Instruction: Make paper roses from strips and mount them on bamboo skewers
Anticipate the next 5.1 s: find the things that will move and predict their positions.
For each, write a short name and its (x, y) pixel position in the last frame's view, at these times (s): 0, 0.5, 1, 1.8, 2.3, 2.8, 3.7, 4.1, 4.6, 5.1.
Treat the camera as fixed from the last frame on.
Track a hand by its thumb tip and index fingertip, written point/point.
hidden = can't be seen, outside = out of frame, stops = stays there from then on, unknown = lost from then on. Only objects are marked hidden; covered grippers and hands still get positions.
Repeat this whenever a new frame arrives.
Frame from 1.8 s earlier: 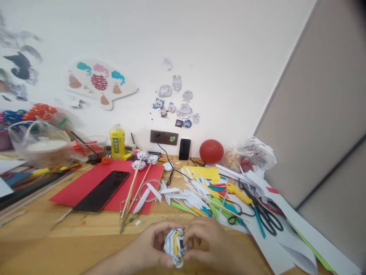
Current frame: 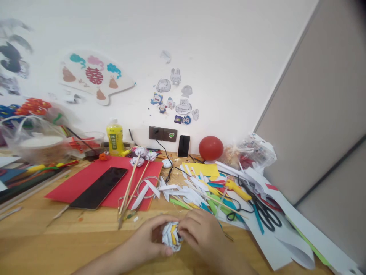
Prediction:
left hand: (170, 258)/(178, 224) (170, 258)/(178, 223) (171, 258)/(178, 223) (171, 258)/(178, 223) (170, 257)/(178, 222) (171, 256)/(179, 222) (172, 251)/(175, 223) (171, 249)/(177, 215) (167, 246)/(180, 216) (165, 243)/(179, 215)
right hand: (180, 227)/(180, 233) (181, 226)/(182, 233) (182, 225)/(182, 232) (183, 224)/(183, 230) (184, 226)/(181, 227) (182, 227)/(180, 232) (182, 220)/(182, 227) (183, 221)/(183, 226) (182, 225)/(182, 229) (183, 223)/(179, 225)

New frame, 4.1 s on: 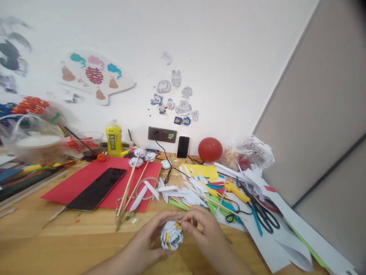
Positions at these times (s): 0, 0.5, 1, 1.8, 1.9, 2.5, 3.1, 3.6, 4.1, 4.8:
left hand: (169, 252)/(176, 217) (166, 248)/(179, 218) (164, 245)/(178, 217) (164, 251)/(181, 221) (164, 252)/(181, 222) (164, 247)/(179, 218) (164, 246)/(178, 217) (166, 244)/(178, 216) stops
right hand: (182, 223)/(182, 228) (181, 227)/(180, 231) (182, 224)/(178, 227) (181, 227)/(181, 236) (181, 228)/(182, 234) (182, 222)/(179, 226) (184, 228)/(180, 234) (183, 221)/(182, 230) (183, 226)/(180, 230) (187, 222)/(182, 225)

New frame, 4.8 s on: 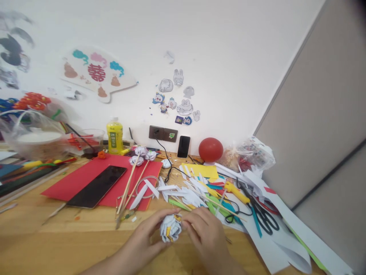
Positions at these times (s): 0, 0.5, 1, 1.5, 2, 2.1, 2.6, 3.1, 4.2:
left hand: (168, 241)/(177, 214) (168, 240)/(177, 214) (167, 236)/(176, 213) (169, 237)/(177, 214) (168, 240)/(179, 217) (168, 241)/(179, 218) (169, 240)/(178, 218) (170, 238)/(178, 217) (170, 254)/(177, 219)
right hand: (187, 222)/(182, 225) (184, 226)/(181, 233) (185, 227)/(182, 234) (184, 226)/(181, 233) (183, 227)/(182, 235) (181, 228)/(181, 237) (183, 227)/(179, 234) (182, 225)/(180, 234) (181, 225)/(183, 229)

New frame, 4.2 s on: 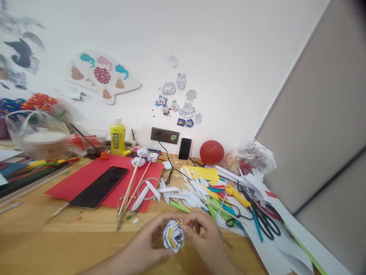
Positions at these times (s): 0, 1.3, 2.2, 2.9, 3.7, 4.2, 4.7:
white and yellow paper rose: (173, 236) (172, 238) (172, 243) (173, 239) (171, 234) (171, 238) (171, 238)
left hand: (170, 257)/(178, 221) (168, 262)/(179, 228) (168, 265)/(180, 231) (171, 263)/(178, 224) (170, 253)/(178, 219) (167, 257)/(180, 223) (168, 257)/(180, 223)
right hand: (182, 227)/(184, 231) (182, 237)/(182, 243) (177, 242)/(178, 243) (183, 233)/(181, 235) (177, 237)/(176, 238) (178, 236)/(179, 245) (177, 235)/(179, 246)

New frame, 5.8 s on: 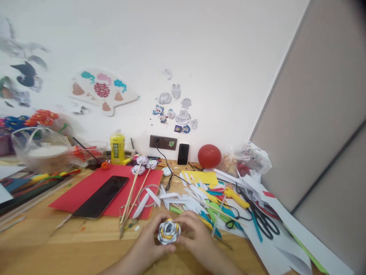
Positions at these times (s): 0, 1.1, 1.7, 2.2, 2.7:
white and yellow paper rose: (169, 232) (172, 230) (171, 231) (164, 222) (164, 227)
left hand: (177, 248)/(172, 224) (174, 245)/(177, 219) (167, 245)/(173, 216) (167, 233)/(168, 206) (171, 238)/(170, 213)
right hand: (172, 242)/(172, 226) (179, 233)/(178, 219) (180, 222)/(178, 222) (172, 238)/(169, 212) (173, 241)/(169, 215)

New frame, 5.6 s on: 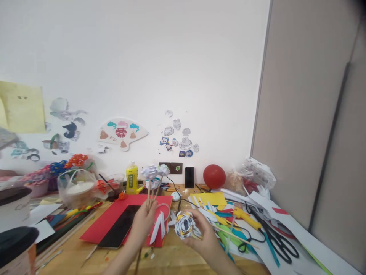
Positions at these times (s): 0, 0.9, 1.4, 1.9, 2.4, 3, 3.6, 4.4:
white and yellow paper rose: (185, 225) (184, 248) (183, 239) (177, 240) (180, 245) stops
bunch of paper roses on bamboo skewers: (151, 191) (150, 217) stops
left hand: (156, 203)/(156, 209) (169, 225)/(180, 227) (182, 247)/(184, 224) (181, 247)/(178, 229) (182, 253)/(181, 234) (181, 255)/(180, 233) (182, 256)/(181, 233) (182, 258)/(181, 234)
right hand: (183, 242)/(185, 213) (195, 254)/(181, 238) (191, 242)/(179, 232) (186, 246)/(186, 245) (189, 247)/(188, 253) (188, 246)/(188, 253) (185, 247)/(187, 253) (184, 253)/(187, 256)

